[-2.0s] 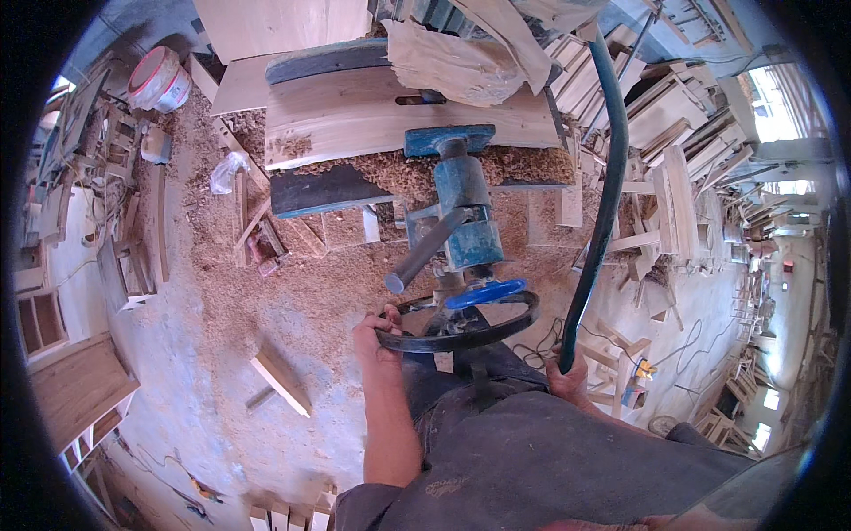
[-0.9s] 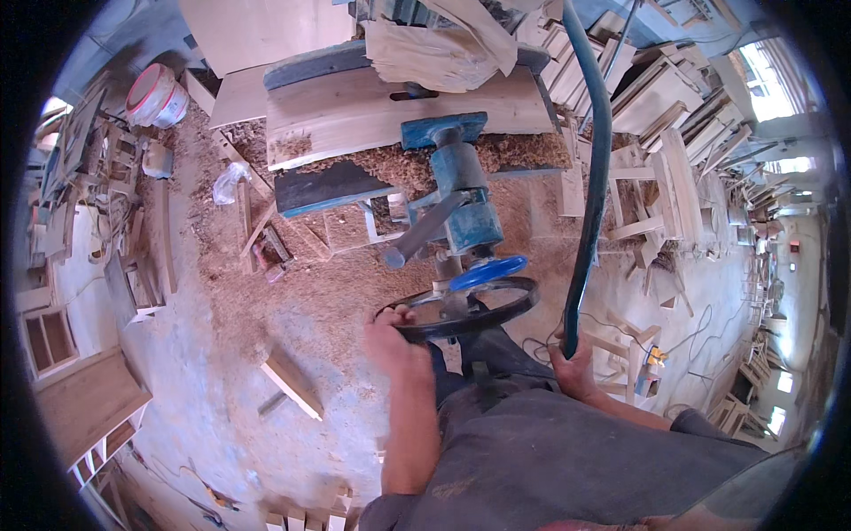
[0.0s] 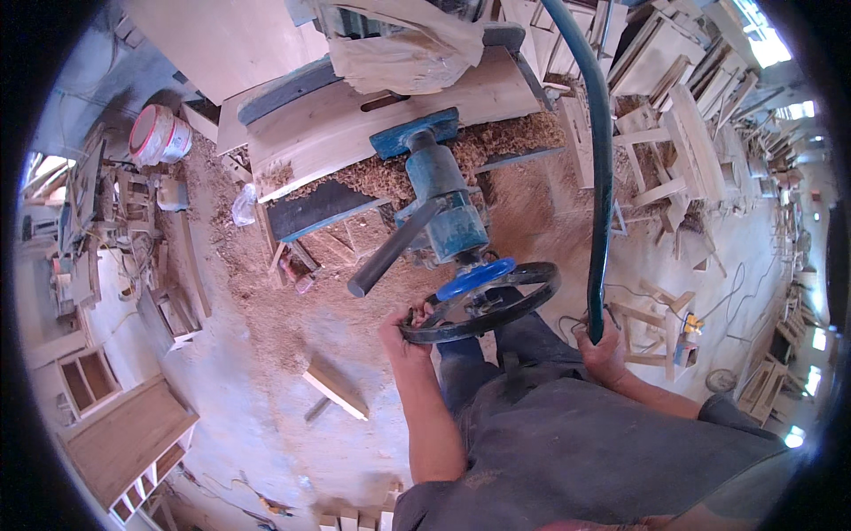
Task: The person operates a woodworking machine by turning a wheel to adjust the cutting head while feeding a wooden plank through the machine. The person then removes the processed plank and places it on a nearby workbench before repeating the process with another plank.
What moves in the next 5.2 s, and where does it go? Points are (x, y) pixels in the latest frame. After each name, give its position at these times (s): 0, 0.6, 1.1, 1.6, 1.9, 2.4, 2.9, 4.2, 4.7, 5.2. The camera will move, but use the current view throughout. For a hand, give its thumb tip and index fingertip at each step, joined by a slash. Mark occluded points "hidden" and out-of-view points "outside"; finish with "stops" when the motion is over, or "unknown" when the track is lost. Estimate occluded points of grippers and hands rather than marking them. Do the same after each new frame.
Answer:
long curved teal lever: (604, 159) (588, 169) (584, 172) (580, 173) (577, 175) (583, 171) (586, 167) (593, 163) (589, 152) (600, 162)
left hand: (404, 312)/(409, 308) (400, 321)/(396, 317) (396, 321)/(394, 316) (394, 320)/(393, 313) (413, 324)/(388, 314) (400, 335)/(404, 317) (450, 317)/(458, 314) (520, 306)/(521, 297) (464, 318)/(460, 313) (504, 354)/(505, 350)

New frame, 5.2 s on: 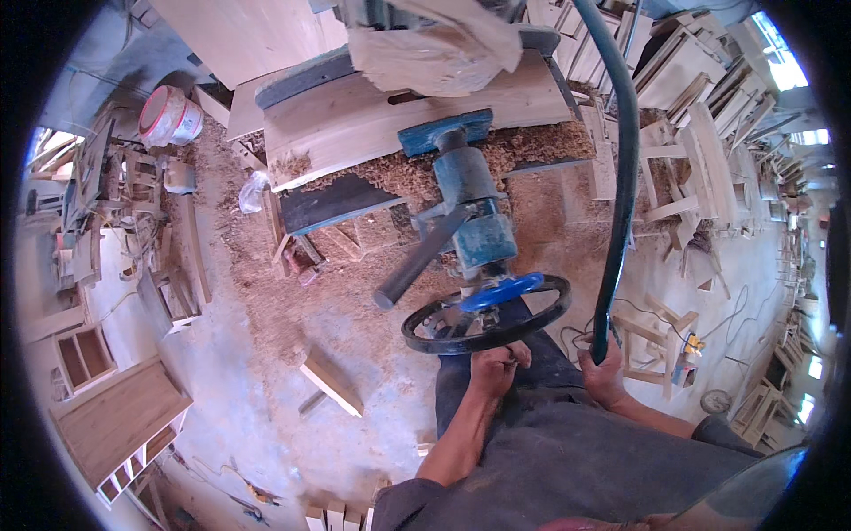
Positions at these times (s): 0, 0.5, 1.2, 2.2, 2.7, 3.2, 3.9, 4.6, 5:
long curved teal lever: (626, 179) (651, 176) (630, 174) (590, 171) (614, 177) (610, 171) (596, 172) stops
left hand: (515, 365)/(517, 362) (522, 354)/(518, 362) (412, 328)/(427, 316) (434, 326)/(395, 319) (408, 313)/(403, 311) (398, 317)/(396, 313) (458, 316)/(472, 306) (491, 327)/(480, 315) (393, 315)/(398, 312)
right hand: (581, 353)/(589, 340) (583, 352)/(587, 345) (585, 353)/(590, 343) (560, 362)/(568, 349) (579, 355)/(585, 347) stops

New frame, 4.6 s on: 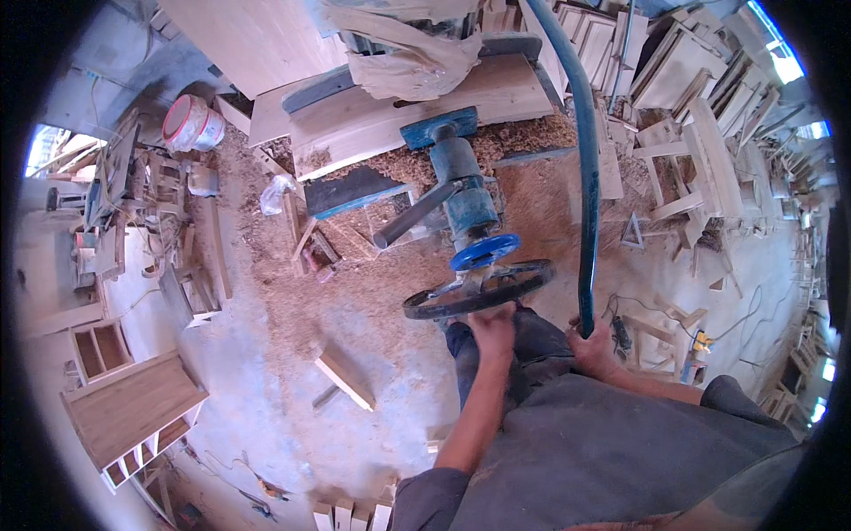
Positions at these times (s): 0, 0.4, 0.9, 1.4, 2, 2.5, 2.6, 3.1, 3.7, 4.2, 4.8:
long curved teal lever: (589, 159) (587, 164) (573, 164) (578, 171) (595, 172) (594, 174) (592, 171) (591, 173) (591, 172) (586, 171) (576, 170)
left hand: (490, 307)/(481, 297) (402, 297)/(406, 295) (412, 305)/(394, 296) (403, 306)/(399, 299) (472, 307)/(469, 294) (483, 300)/(481, 292) (479, 301)/(476, 290) (415, 304)/(413, 300) (412, 301)/(407, 298) (432, 300)/(422, 297) (419, 306)/(392, 298)

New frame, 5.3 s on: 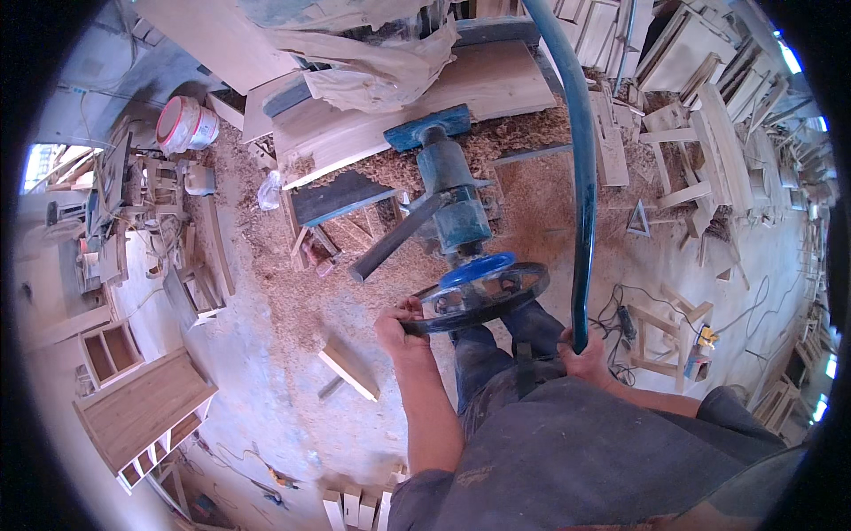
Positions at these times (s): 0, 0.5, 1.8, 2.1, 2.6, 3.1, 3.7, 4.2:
long curved teal lever: (584, 166) (588, 162) (588, 164) (594, 164) (593, 163) (583, 163) (552, 167) (582, 169)
left hand: (404, 311)/(396, 304) (422, 304)/(438, 292) (406, 307)/(402, 306) (406, 303)/(410, 298) (404, 302)/(402, 300) (432, 309)/(402, 303) (402, 314)/(386, 310) (403, 314)/(392, 302)

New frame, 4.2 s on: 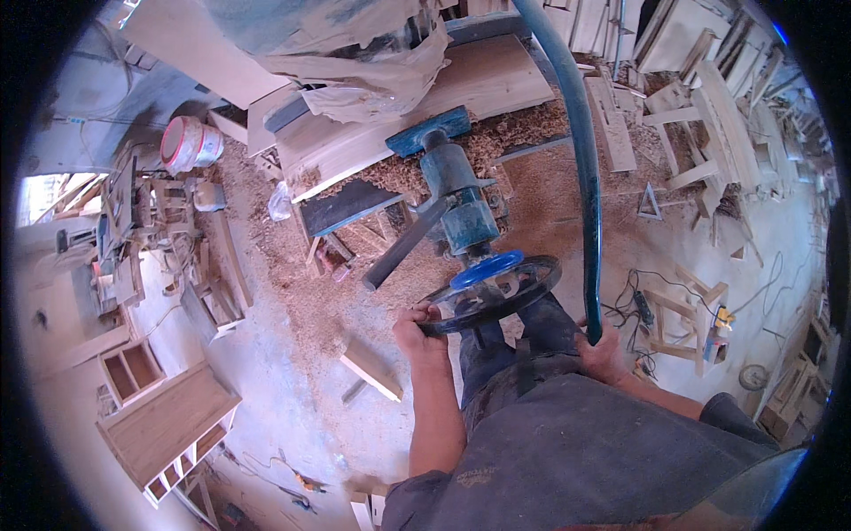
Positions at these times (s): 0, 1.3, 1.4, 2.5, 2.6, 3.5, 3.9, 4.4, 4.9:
left hand: (420, 314)/(409, 304) (485, 313)/(484, 305) (476, 315)/(477, 306) (418, 302)/(416, 303) (421, 302)/(418, 302) (421, 308)/(416, 304) (422, 313)/(411, 303) (433, 314)/(404, 311) (418, 307)/(414, 309)

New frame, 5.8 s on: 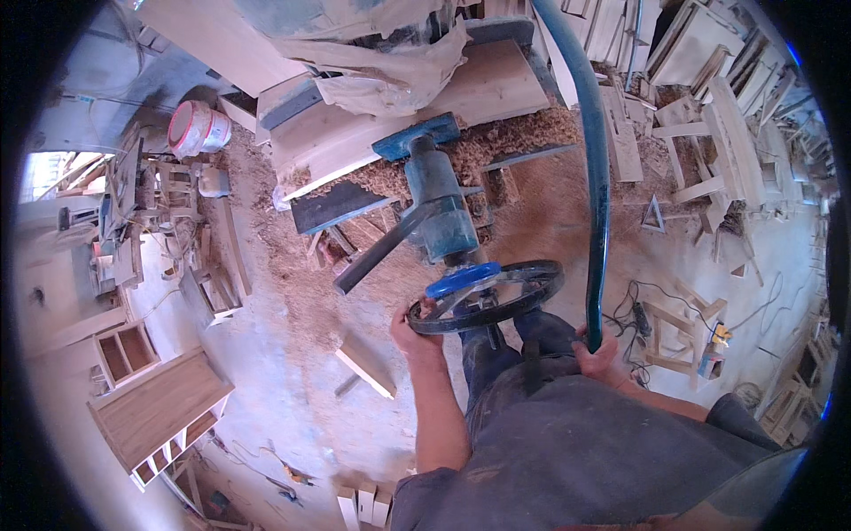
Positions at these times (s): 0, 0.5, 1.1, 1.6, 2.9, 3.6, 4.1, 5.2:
left hand: (409, 306)/(416, 300) (463, 303)/(487, 296) (509, 328)/(510, 318) (509, 332)/(515, 324) (452, 297)/(470, 280) (406, 309)/(402, 309) stops

